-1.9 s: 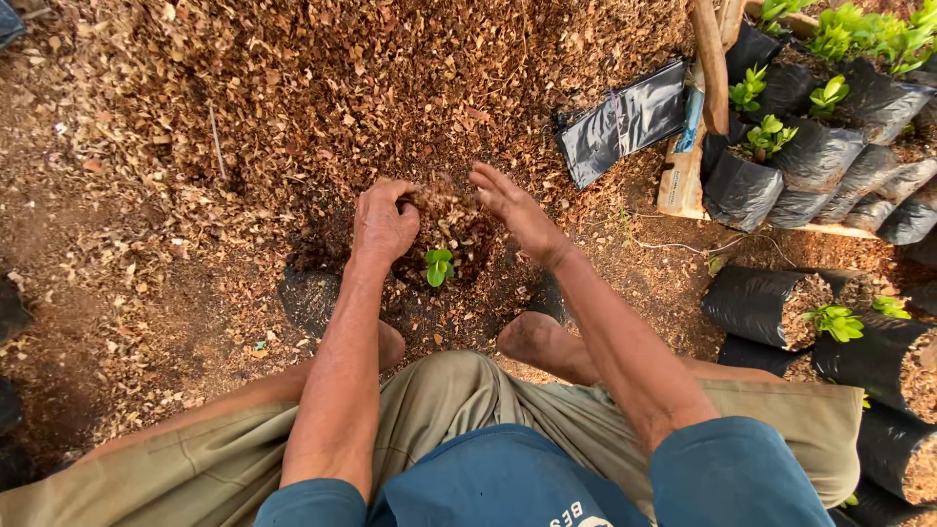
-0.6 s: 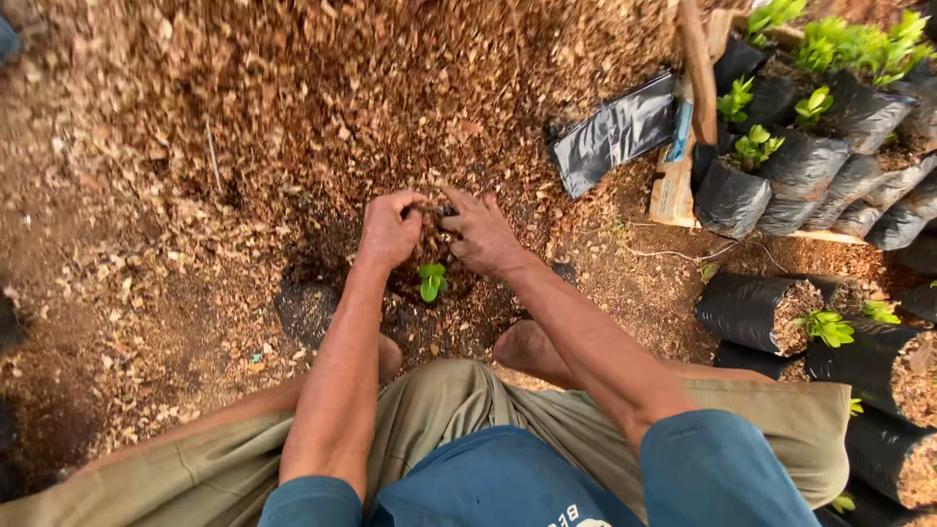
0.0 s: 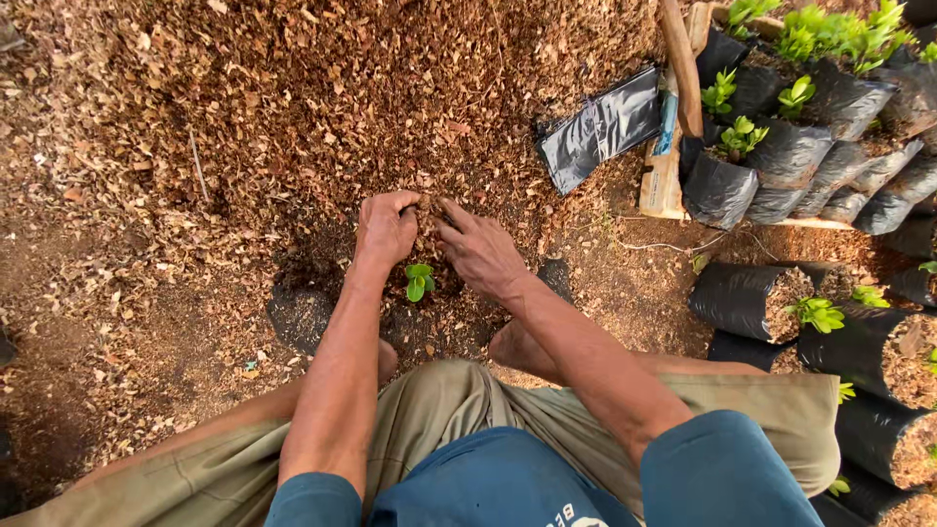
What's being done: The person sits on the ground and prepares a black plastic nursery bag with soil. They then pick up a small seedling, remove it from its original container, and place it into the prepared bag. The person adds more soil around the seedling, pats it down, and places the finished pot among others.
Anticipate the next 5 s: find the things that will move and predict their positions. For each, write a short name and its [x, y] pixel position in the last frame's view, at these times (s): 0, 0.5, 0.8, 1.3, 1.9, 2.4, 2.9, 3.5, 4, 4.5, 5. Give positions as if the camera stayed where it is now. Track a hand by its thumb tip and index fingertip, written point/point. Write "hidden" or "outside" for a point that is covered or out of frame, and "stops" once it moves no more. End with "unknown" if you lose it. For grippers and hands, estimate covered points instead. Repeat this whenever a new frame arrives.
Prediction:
black nursery bag with soil and seedling: [427, 253] [420, 260] [417, 255] [414, 263] [418, 257] [426, 260] [418, 264] [418, 262] [423, 278] [422, 271] [425, 278]
left hand: [410, 211]/[420, 195] [396, 238]/[375, 209] [385, 248]/[375, 216] [387, 254]/[363, 218] [377, 252]/[368, 230] [386, 222]/[385, 216] [382, 234]/[382, 226] [373, 231]/[364, 234] [387, 236]/[393, 233] [381, 239]/[381, 232] [382, 239]/[384, 220]
right hand: [441, 244]/[437, 223] [432, 240]/[431, 194] [435, 249]/[453, 219] [435, 226]/[457, 225] [425, 214]/[445, 213] [426, 227]/[444, 221] [435, 226]/[434, 243] [399, 218]/[411, 197] [407, 242]/[442, 238] [421, 236]/[429, 237] [411, 246]/[429, 238]

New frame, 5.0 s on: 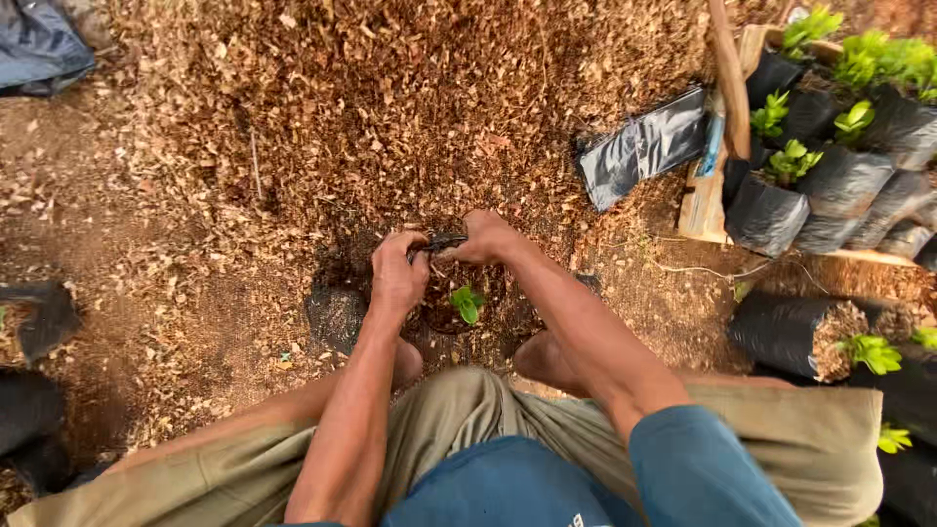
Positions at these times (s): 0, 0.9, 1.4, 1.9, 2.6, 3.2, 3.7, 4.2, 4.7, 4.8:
left hand: [419, 244]/[421, 226] [421, 239]/[429, 237] [429, 236]/[432, 233] [435, 244]/[441, 231] [440, 237]/[441, 233] [442, 236]/[444, 234] [400, 246]/[396, 257] [432, 246]/[440, 240] [436, 280]/[406, 247] [439, 279]/[418, 259]
right hand: [446, 254]/[464, 246] [453, 244]/[453, 238] [498, 199]/[493, 210] [462, 190]/[500, 178] [452, 214]/[443, 203] [480, 266]/[465, 247] [470, 240]/[467, 215] [477, 281]/[456, 252] [455, 258]/[460, 219] [443, 259]/[455, 222]

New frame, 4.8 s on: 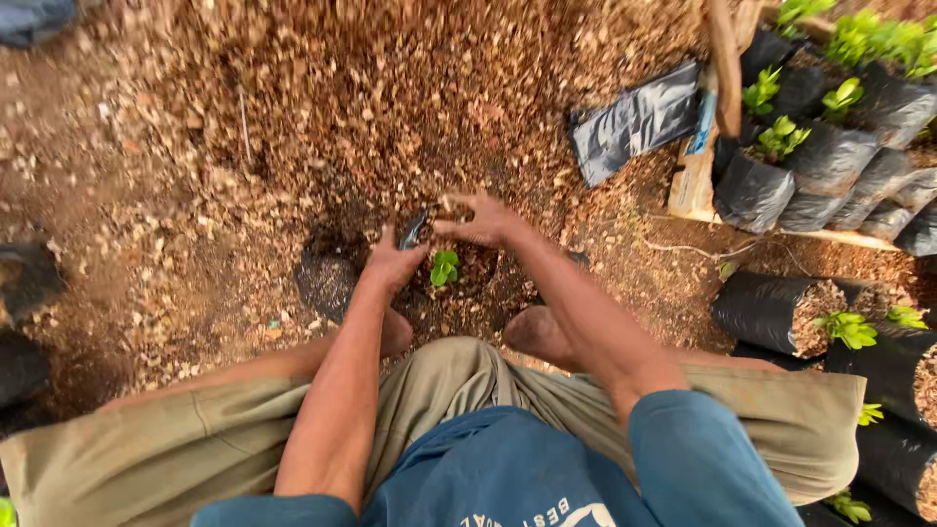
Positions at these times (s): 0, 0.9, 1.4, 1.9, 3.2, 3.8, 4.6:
left hand: [430, 249]/[409, 230] [422, 236]/[400, 207] [416, 251]/[391, 218] [413, 252]/[388, 220] [415, 220]/[417, 216] [395, 211]/[405, 216] [426, 244]/[405, 224]
right hand: [434, 226]/[446, 192] [481, 202]/[484, 207] [482, 195]/[488, 191] [469, 193]/[476, 192] [446, 217]/[472, 228] [451, 204]/[454, 213] [445, 215]/[455, 208]

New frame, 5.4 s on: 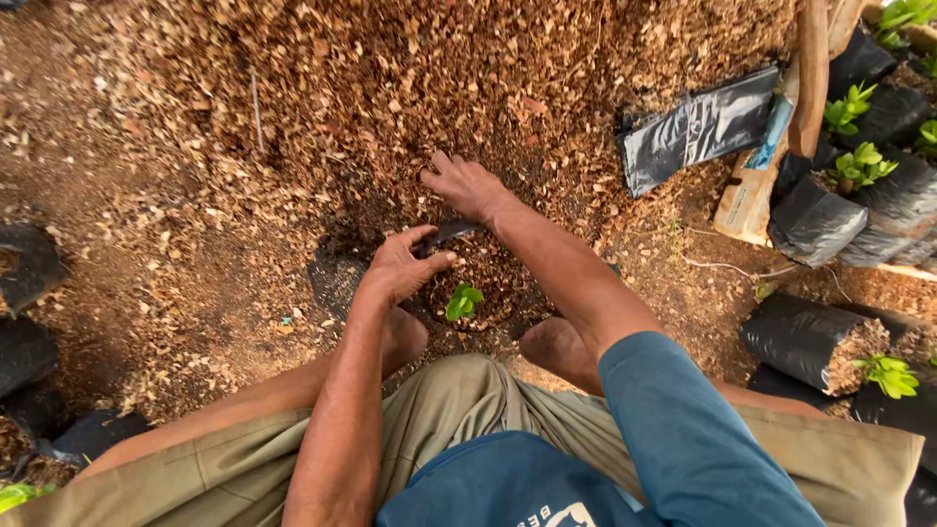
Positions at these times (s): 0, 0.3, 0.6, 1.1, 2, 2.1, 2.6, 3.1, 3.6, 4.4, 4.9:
left hand: [456, 261]/[438, 233] [460, 254]/[449, 227] [468, 223]/[462, 208] [462, 257]/[457, 221] [437, 257]/[440, 214] [426, 251]/[418, 215] [425, 220]/[413, 202] [457, 246]/[433, 223] [459, 235]/[452, 226] [512, 307]/[494, 268] [512, 336]/[500, 286]
right hand: [442, 191]/[421, 172] [475, 208]/[465, 191] [506, 268]/[478, 230] [492, 293]/[483, 283] [461, 249]/[457, 258] [450, 247]/[446, 258] [504, 253]/[506, 260] [498, 238]/[505, 226] [525, 168]/[546, 168] [451, 197]/[438, 139] [481, 204]/[474, 188]

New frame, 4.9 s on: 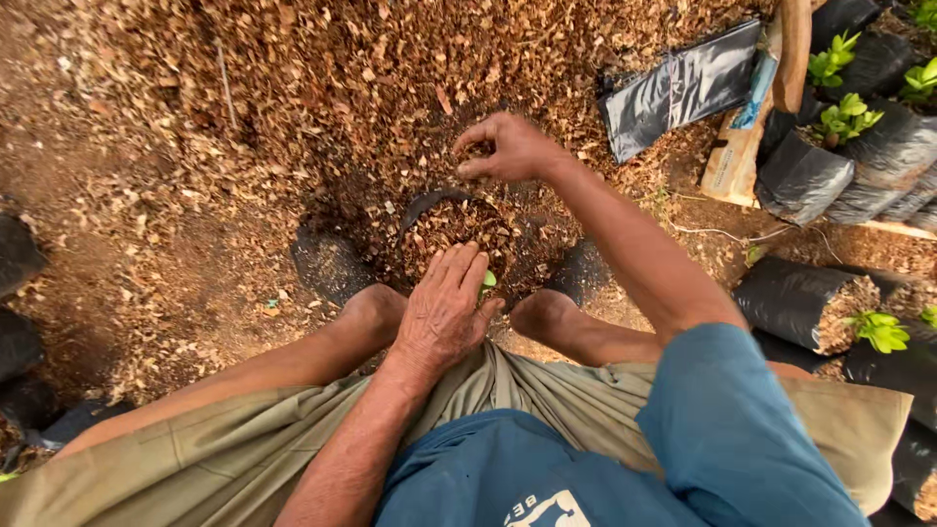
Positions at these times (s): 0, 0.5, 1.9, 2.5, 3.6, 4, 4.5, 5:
black nursery bag with soil and seedling: [455, 240] [455, 240] [466, 268] [448, 251] [457, 244] [628, 184] [695, 318] [695, 353]
left hand: [496, 302]/[482, 252] [494, 312]/[488, 262] [448, 263]/[446, 242] [430, 257]/[383, 234] [429, 230]/[400, 208] [598, 177]/[604, 141] [708, 302]/[695, 264] [683, 327]/[668, 294]
right hand: [461, 172]/[454, 157] [480, 235]/[455, 223] [476, 250]/[475, 246] [439, 203]/[452, 188] [483, 210]/[475, 202] [736, 170]/[656, 169] [752, 339]/[712, 330] [738, 397]/[673, 362]

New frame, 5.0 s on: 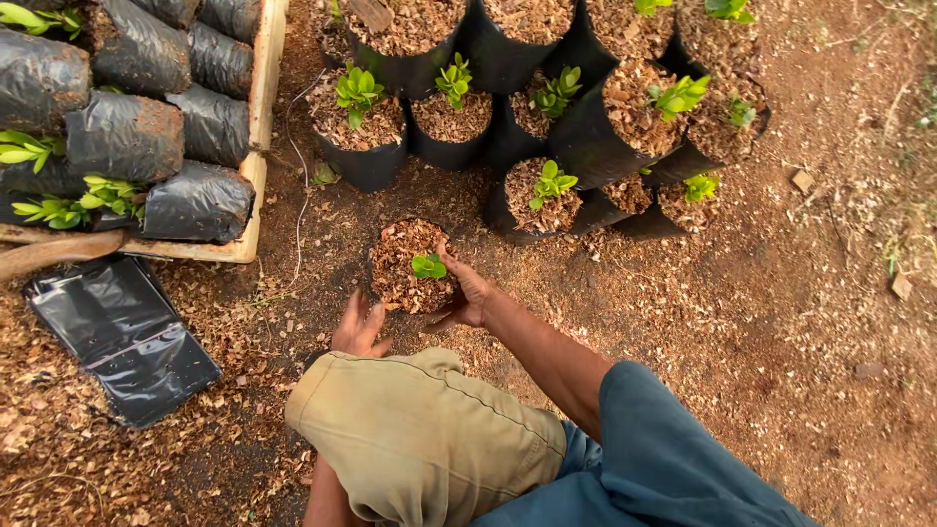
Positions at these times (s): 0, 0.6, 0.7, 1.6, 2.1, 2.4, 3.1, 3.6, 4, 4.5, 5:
black nursery bag with soil and seedling: [414, 266] [447, 195] [452, 188] [443, 186] [443, 186] [443, 186] [443, 186] [443, 186] hidden hidden hidden
empty black plastic nursery bag: [122, 340] [122, 340] [122, 340] [122, 340] [122, 340] [122, 340] [196, 452] outside outside outside outside
left hand: [373, 308]/[359, 292] [336, 368]/[325, 355] [335, 370]/[325, 357] outside [380, 482]/[391, 491] outside outside outside outside outside outside
right hand: [445, 244]/[439, 264] [482, 206]/[478, 228] [485, 194]/[485, 222] [304, 343]/[292, 323] [350, 491]/[356, 458] [171, 470]/[163, 459] [247, 500]/[247, 501] outside [189, 495]/[179, 497] outside outside

